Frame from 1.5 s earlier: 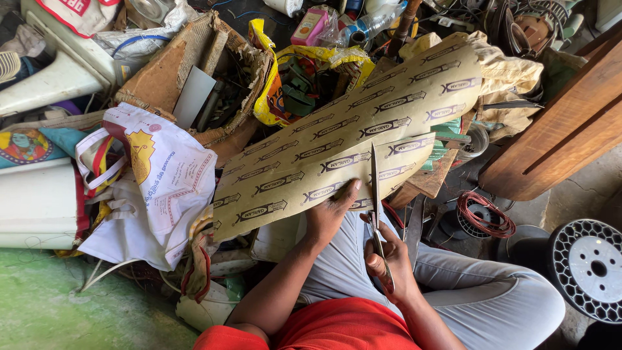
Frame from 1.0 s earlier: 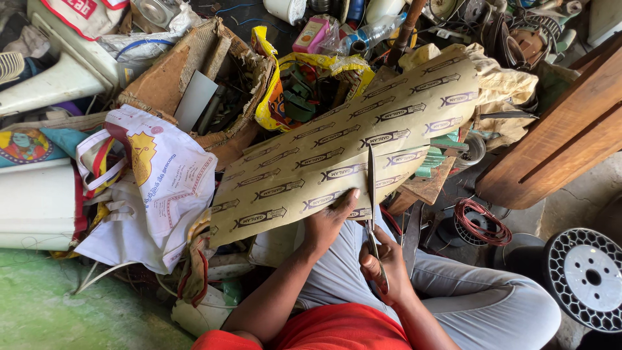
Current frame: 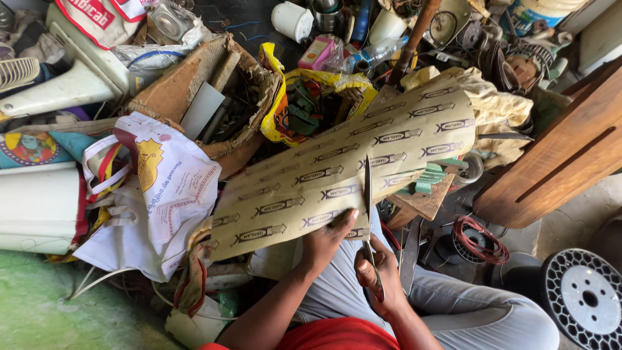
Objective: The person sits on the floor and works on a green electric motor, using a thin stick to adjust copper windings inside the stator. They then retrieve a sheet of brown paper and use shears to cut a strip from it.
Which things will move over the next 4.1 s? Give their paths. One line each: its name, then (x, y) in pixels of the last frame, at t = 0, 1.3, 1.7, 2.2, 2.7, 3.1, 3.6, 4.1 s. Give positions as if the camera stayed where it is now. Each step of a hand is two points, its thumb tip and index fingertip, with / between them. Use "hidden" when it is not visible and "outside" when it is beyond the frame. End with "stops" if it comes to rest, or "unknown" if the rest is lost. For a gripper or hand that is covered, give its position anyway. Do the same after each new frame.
large brown paper sheet: (340, 170) (345, 170) (309, 148) (186, 161) (249, 201) stops
metal shears: (369, 231) (365, 222) (366, 238) (471, 285) (486, 281) (488, 275) (536, 279) (530, 282)
small printed brown paper piece: hidden hidden (395, 237) (395, 237) (410, 243) (462, 247) (473, 271) (477, 260)
left hand: (355, 214)/(350, 209) (351, 226)/(346, 218) (294, 181)/(287, 173) (227, 160)/(211, 134) (405, 256)/(408, 252) (434, 248)/(441, 227) (435, 269)/(444, 247) (435, 271)/(440, 218)
right hand: (360, 266)/(352, 236) (362, 262)/(349, 228) (358, 286)/(357, 242) (438, 286)/(470, 281) (454, 281)/(482, 280) (454, 282)/(477, 273) (490, 286)/(510, 269) (486, 290)/(508, 275)

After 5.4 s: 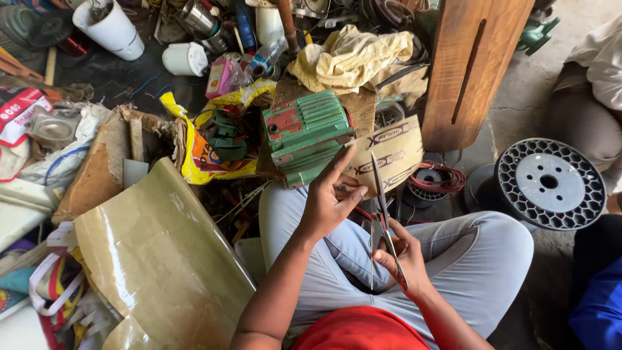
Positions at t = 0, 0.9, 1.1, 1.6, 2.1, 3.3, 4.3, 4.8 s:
metal shears: (383, 220) (380, 222) (379, 220) (382, 217) (385, 221) (394, 213) (393, 220) (391, 222)
small printed brown paper piece: (387, 157) (387, 161) (386, 161) (390, 161) (396, 160) (409, 160) (418, 178) (415, 178)
left hand: (364, 191)/(352, 145) (370, 202)/(359, 145) (369, 204)/(358, 145) (373, 204)/(359, 141) (374, 206)/(367, 145) (391, 225)/(384, 157) (386, 188)/(369, 148) (384, 183)/(368, 152)
right hand: (370, 256)/(377, 220) (373, 259)/(369, 219) (374, 260)/(369, 219) (372, 262)/(373, 217) (372, 266)/(375, 220) (383, 247)/(380, 214) (377, 254)/(385, 217) (374, 259)/(382, 220)

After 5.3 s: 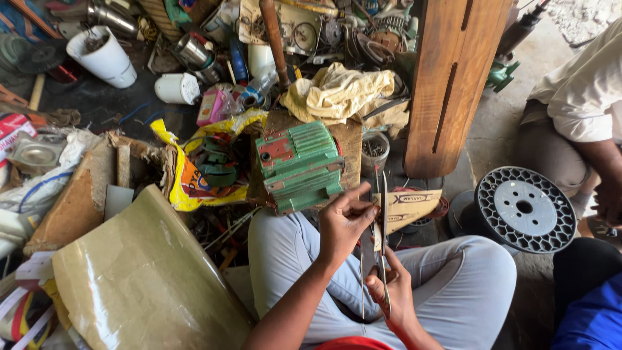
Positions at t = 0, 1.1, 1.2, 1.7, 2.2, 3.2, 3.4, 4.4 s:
metal shears: (382, 245) (380, 247) (380, 245) (382, 247) (380, 244) (383, 241) (382, 248) (392, 270)
small printed brown paper piece: (405, 208) (401, 207) (401, 207) (401, 210) (398, 207) (398, 211) (390, 209) (377, 205)
left hand: (376, 209)/(367, 184) (372, 207)/(369, 195) (373, 207)/(369, 195) (374, 210)/(374, 201) (376, 211)/(375, 203) (379, 218)/(377, 207) (378, 220)/(376, 211) (371, 261)/(370, 249)
right hand: (365, 278)/(375, 242) (362, 278)/(373, 246) (362, 277)/(373, 246) (363, 274)/(365, 249) (368, 272)/(367, 247) (373, 272)/(370, 246) (371, 277)/(368, 251) (406, 297)/(400, 276)

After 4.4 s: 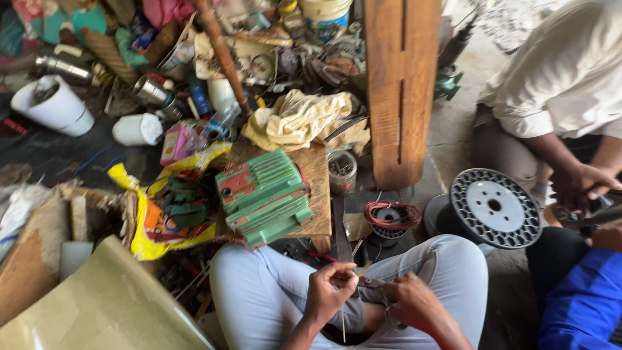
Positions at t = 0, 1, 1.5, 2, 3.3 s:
metal shears: (377, 286) (363, 265) stops
narrow brown paper strip: (356, 278) (355, 281) (347, 278) (345, 273) (345, 270)
left hand: (356, 280)/(354, 267) (353, 286)/(341, 253) (347, 285)/(326, 240) (336, 273)/(317, 249) (291, 253)/(281, 241)
right hand: (395, 312)/(387, 292) (363, 287)/(361, 267) (356, 282)/(353, 272) (351, 279)/(350, 269) (367, 276)/(371, 261)

